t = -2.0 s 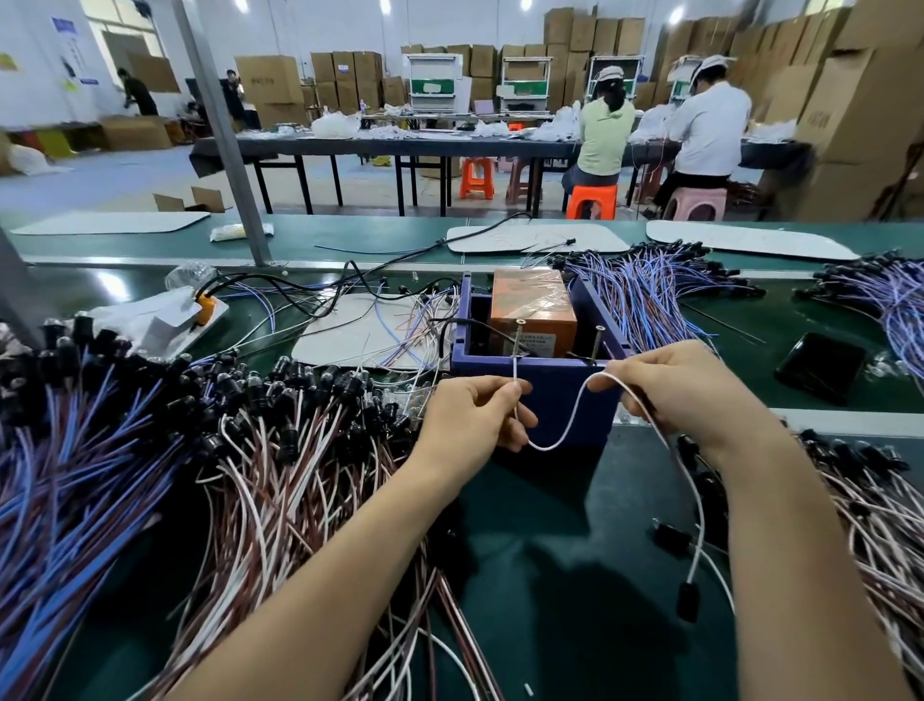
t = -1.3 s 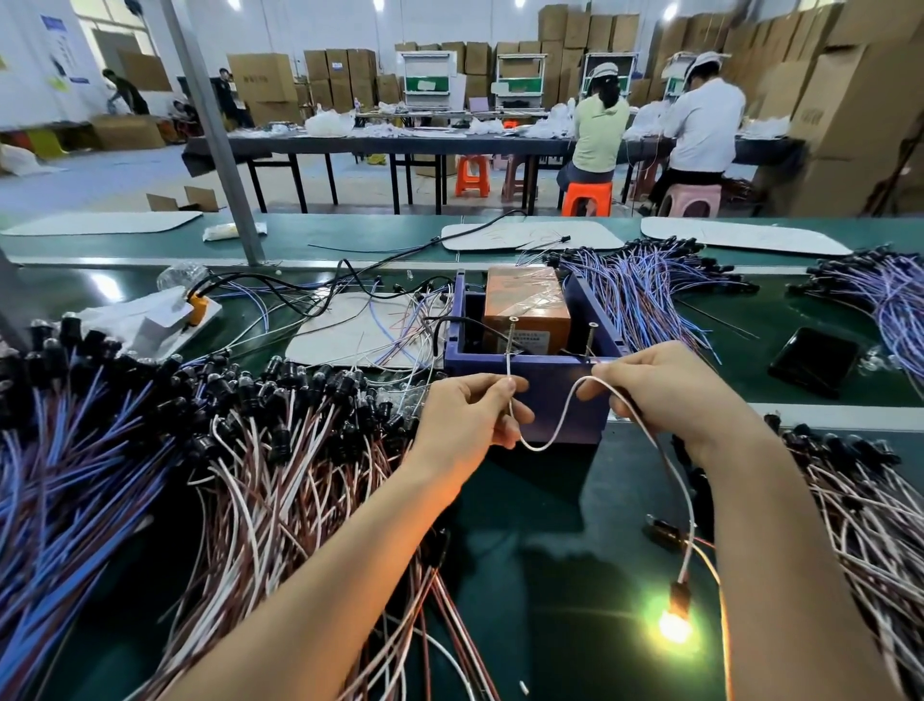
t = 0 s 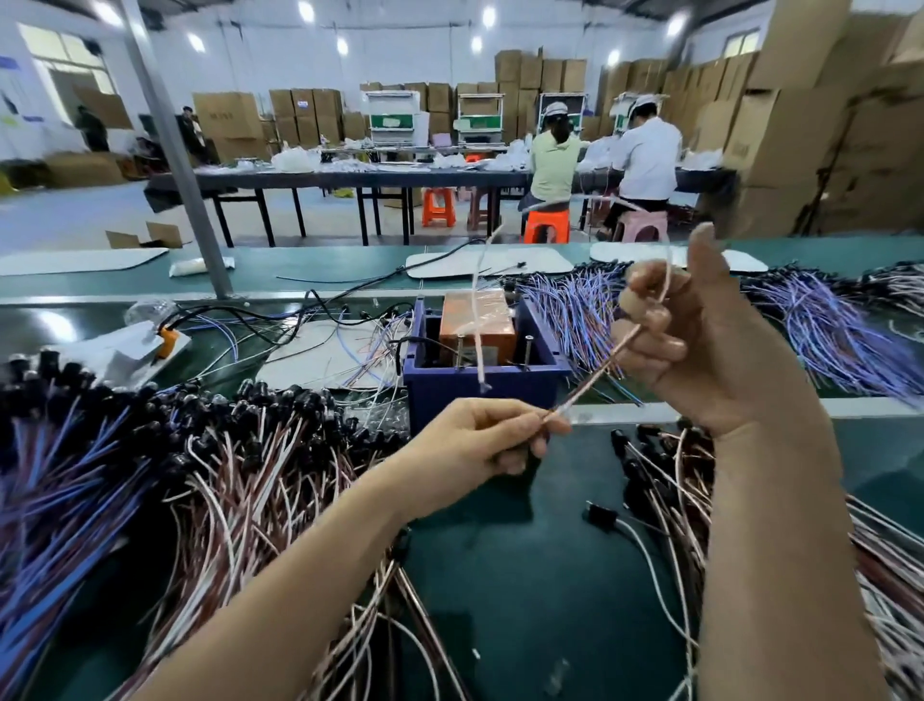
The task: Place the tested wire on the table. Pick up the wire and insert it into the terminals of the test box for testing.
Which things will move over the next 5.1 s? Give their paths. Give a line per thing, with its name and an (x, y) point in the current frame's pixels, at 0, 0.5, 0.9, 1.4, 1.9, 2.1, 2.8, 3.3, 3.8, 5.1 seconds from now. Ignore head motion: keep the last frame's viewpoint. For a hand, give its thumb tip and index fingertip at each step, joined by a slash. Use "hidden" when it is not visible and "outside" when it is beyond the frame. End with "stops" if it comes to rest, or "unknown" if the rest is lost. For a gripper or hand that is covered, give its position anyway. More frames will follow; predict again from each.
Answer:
white and brown wire with bulb: (606, 363) (691, 571) (698, 593) (698, 593) (698, 593) (698, 593) hidden hidden hidden hidden
white and brown wire with bulb: hidden hidden hidden hidden (450, 443) (453, 422) (474, 490) (464, 534) (460, 536) (580, 528)
left hand: (540, 423)/(567, 434) (621, 482)/(636, 484) (521, 471)/(551, 452) (416, 488)/(410, 473) (386, 346)/(397, 335) (280, 301)/(292, 279) (511, 401)/(525, 451) (490, 431)/(495, 426) (487, 432)/(488, 422) (445, 405)/(451, 404)

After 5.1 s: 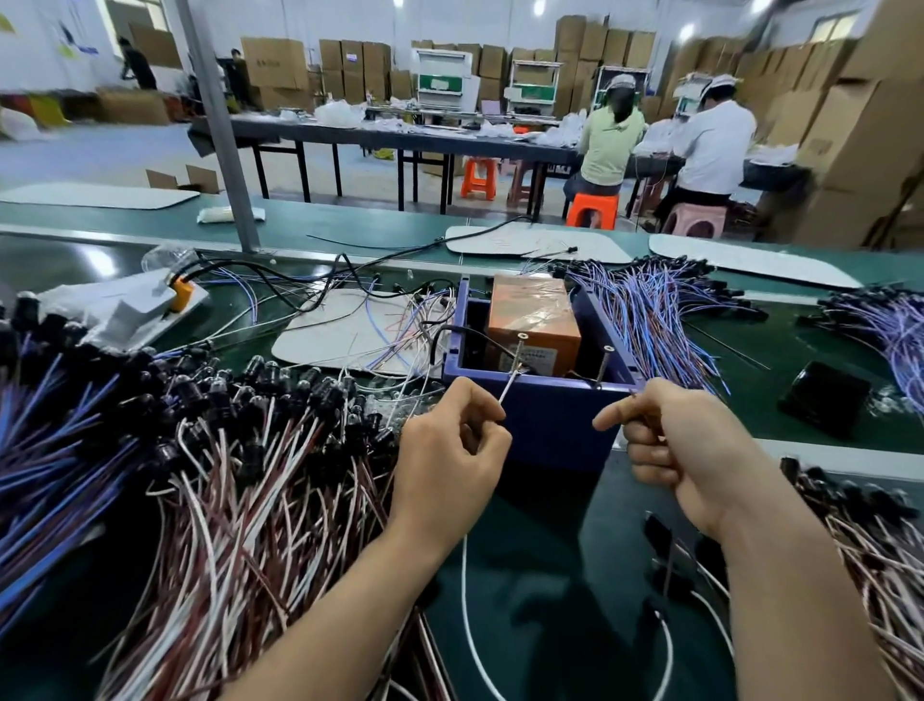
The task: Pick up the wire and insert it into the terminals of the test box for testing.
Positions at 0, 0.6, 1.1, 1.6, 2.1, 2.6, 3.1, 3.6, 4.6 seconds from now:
white and brown wire with bulb: (658, 613) (658, 612) (658, 612) (657, 613) (681, 600) (678, 605) (679, 602) (616, 581) (557, 620)
left hand: (493, 423)/(502, 423) (493, 423)/(502, 423) (492, 427)/(501, 432) (493, 427)/(502, 430) (490, 424)/(502, 427) (491, 428)/(502, 431) (500, 426)/(512, 427) (538, 417)/(525, 415) (584, 475)/(612, 426)
right hand: (628, 406)/(598, 429) (600, 424)/(572, 432) (600, 426)/(570, 430) (599, 425)/(567, 431) (612, 418)/(582, 424) (599, 423)/(573, 431) (601, 423)/(576, 435) (544, 382)/(521, 393) (608, 467)/(615, 478)

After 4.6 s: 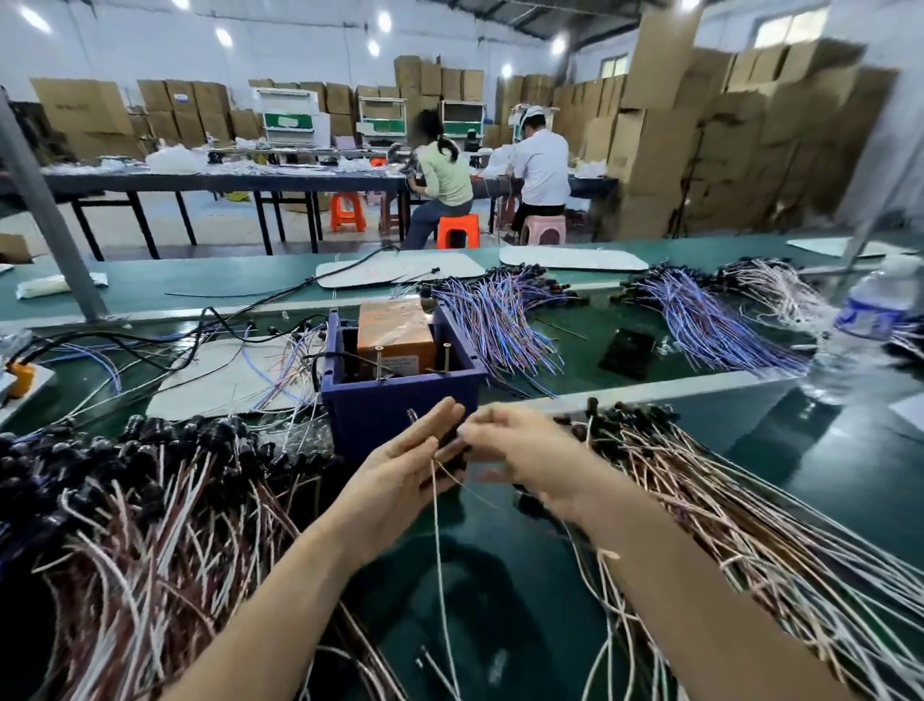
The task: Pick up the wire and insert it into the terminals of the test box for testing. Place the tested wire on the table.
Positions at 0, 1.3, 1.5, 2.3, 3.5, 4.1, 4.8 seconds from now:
white and brown wire with bulb: hidden hidden hidden (383, 514) (426, 466) (489, 429) (532, 383)
white and brown wire with bulb: hidden hidden hidden (372, 484) (406, 491) (381, 509) (381, 509)
left hand: (441, 440)/(458, 401) (382, 404)/(399, 439) (377, 404)/(393, 438) (408, 421)/(421, 448) (382, 473)/(417, 472) (432, 441)/(459, 379) (369, 356)/(373, 366)

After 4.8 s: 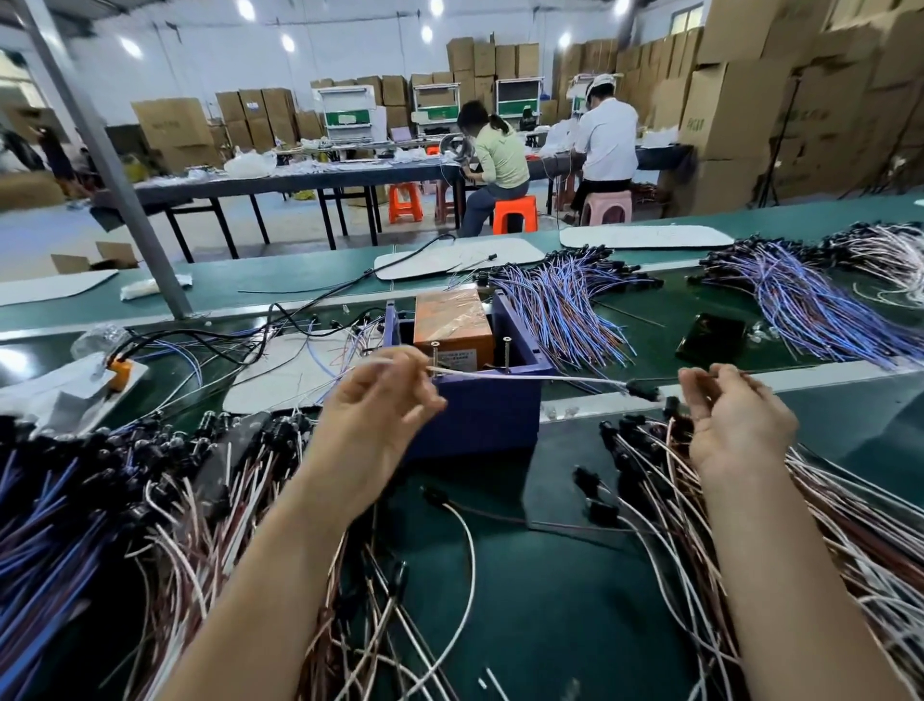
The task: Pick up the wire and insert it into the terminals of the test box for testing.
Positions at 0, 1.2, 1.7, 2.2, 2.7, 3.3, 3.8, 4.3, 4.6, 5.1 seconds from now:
white and brown wire with bulb: (606, 383) (561, 628) (549, 647) (546, 594) (549, 571) (554, 571) stops
left hand: (424, 356)/(428, 367) (346, 363)/(400, 364) (430, 392)/(434, 373) (437, 408)/(419, 391) (432, 409)/(441, 394) (427, 413)/(434, 391) stops
right hand: (716, 361)/(715, 368) (477, 402)/(465, 462) (457, 394)/(430, 446) (491, 395)/(494, 439) (526, 403)/(525, 418) (518, 400)/(506, 422) (516, 400)/(504, 424) (519, 399)/(507, 423) (519, 399)/(505, 425) (516, 407)/(502, 430)

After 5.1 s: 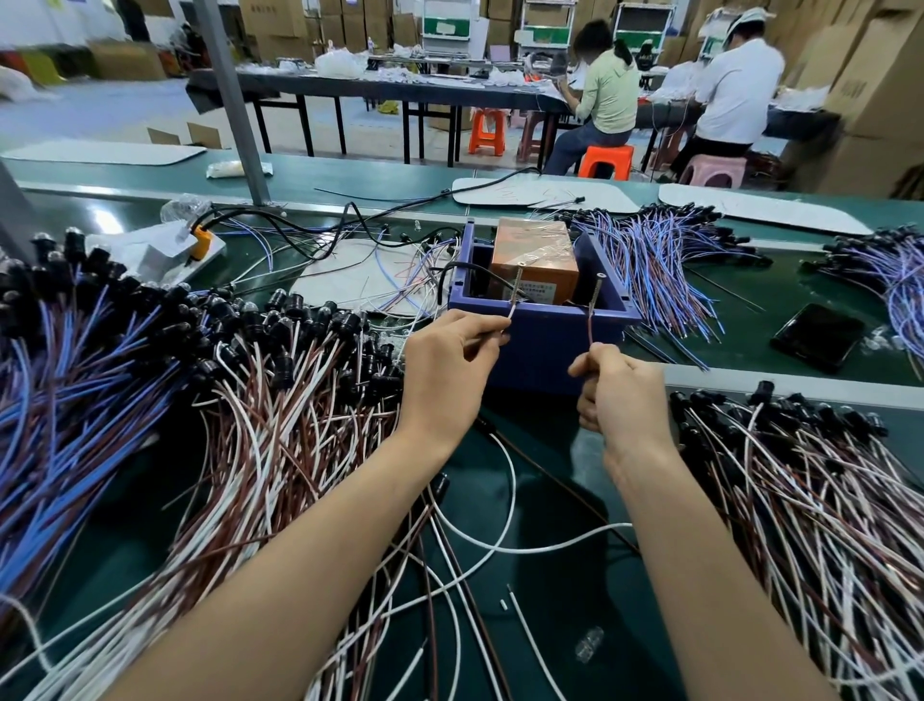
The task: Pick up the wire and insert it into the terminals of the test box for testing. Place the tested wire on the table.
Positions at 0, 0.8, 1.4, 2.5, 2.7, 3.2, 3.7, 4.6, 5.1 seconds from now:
white and brown wire with bulb: (599, 529) (599, 525) (585, 556) (752, 630) (788, 601) (782, 600) hidden hidden hidden
white and brown wire with bulb: (500, 441) (500, 441) (500, 441) (500, 441) (500, 441) (486, 536) (558, 449) (495, 419) (486, 444)
left hand: (493, 336)/(505, 318) (492, 334)/(505, 314) (495, 290)/(494, 268) (558, 445)/(577, 436) (513, 444)/(532, 423) (524, 398)/(516, 399) (508, 467)/(497, 468) (572, 389)/(579, 392) (555, 447)/(566, 452)
right hand: (590, 353)/(572, 373) (606, 336)/(578, 368) (486, 402)/(495, 447) (757, 502)/(766, 484) (828, 427)/(807, 411) (501, 430)/(478, 477) (747, 319)/(712, 328) (596, 275)/(571, 313) (773, 231)/(689, 296)

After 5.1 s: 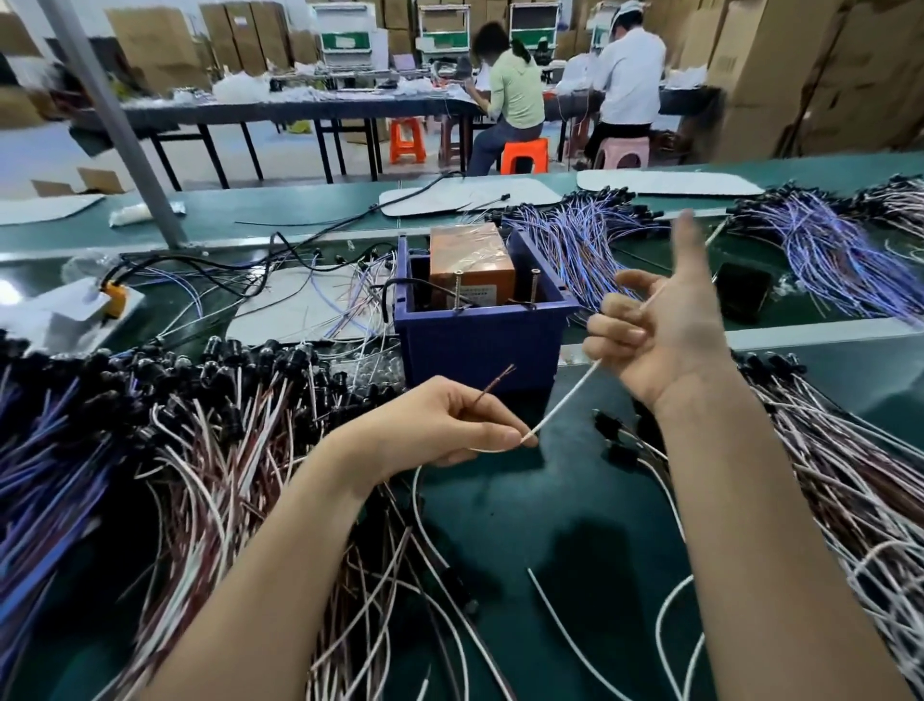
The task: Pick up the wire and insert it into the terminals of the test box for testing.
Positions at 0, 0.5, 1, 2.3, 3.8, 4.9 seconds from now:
white and brown wire with bulb: (455, 455) (443, 427) (438, 429) (435, 419) (455, 357) (462, 352)
left hand: (522, 444)/(533, 446) (446, 339)/(483, 352) (438, 356)/(438, 344) (437, 348)/(445, 345) (440, 304)/(442, 313) (447, 296)/(450, 287)
right hand: (678, 209)/(618, 278) (559, 306)/(537, 342) (580, 331)/(568, 332) (566, 316)/(554, 328) (524, 299)/(508, 309) (519, 298)/(500, 307)

